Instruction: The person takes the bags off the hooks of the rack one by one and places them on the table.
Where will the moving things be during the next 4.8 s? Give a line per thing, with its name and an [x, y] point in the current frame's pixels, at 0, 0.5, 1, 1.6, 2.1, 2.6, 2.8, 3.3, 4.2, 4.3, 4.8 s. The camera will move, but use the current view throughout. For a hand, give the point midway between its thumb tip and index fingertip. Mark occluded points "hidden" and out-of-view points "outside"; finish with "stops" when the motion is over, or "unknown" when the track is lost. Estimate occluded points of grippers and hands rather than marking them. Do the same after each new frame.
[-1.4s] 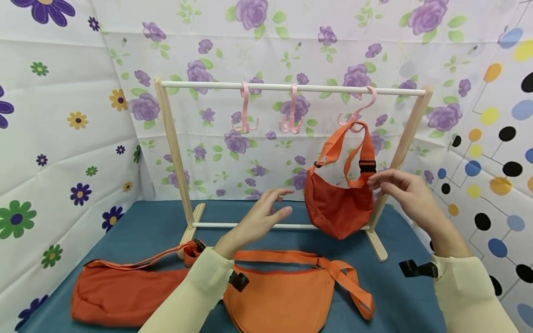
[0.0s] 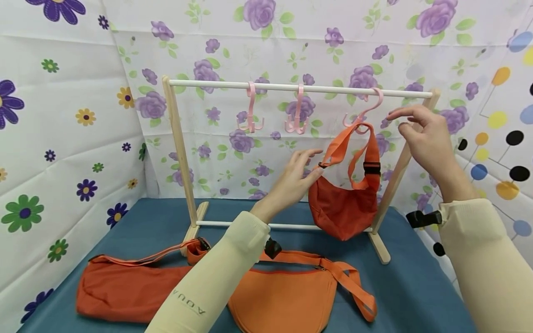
left hand: [320, 159] [334, 153] [344, 149] [345, 140] [347, 138] [344, 139] [342, 140] [348, 141] [350, 131] [350, 130] [352, 126]
right hand: [388, 121] [385, 106] [379, 89] [371, 86] [369, 86] [368, 89] stops

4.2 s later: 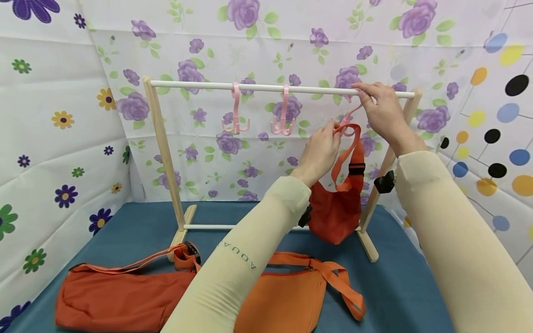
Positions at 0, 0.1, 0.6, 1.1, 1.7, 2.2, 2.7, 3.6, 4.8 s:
dark orange crescent bag with black buckle: [336, 211] [336, 210] [334, 210] [329, 224] [330, 224] [327, 224] [322, 223] [320, 224] [314, 225]
left hand: [335, 131] [336, 130] [337, 126] [344, 126] [346, 126] [339, 124] [335, 124] [332, 123] [325, 122]
right hand: [350, 90] [350, 90] [349, 90] [348, 90] [349, 89] [350, 86] [351, 84] [368, 89] [356, 138]

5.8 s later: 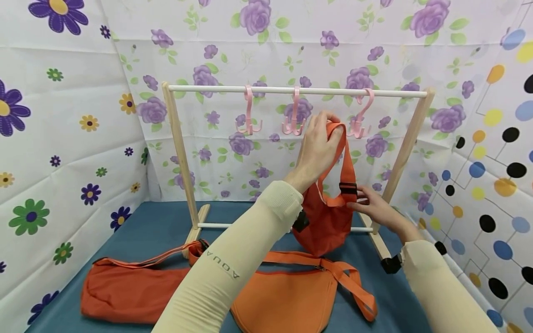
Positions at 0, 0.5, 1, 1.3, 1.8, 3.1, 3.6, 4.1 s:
dark orange crescent bag with black buckle: [325, 224] [323, 226] [328, 223] [330, 221] [336, 219] [349, 211] [346, 219] hidden
left hand: [335, 125] [334, 128] [319, 141] [303, 149] [285, 162] [288, 202] [285, 201] unknown
right hand: [343, 194] [334, 207] [353, 202] [363, 193] [373, 181] [378, 156] [381, 182] unknown

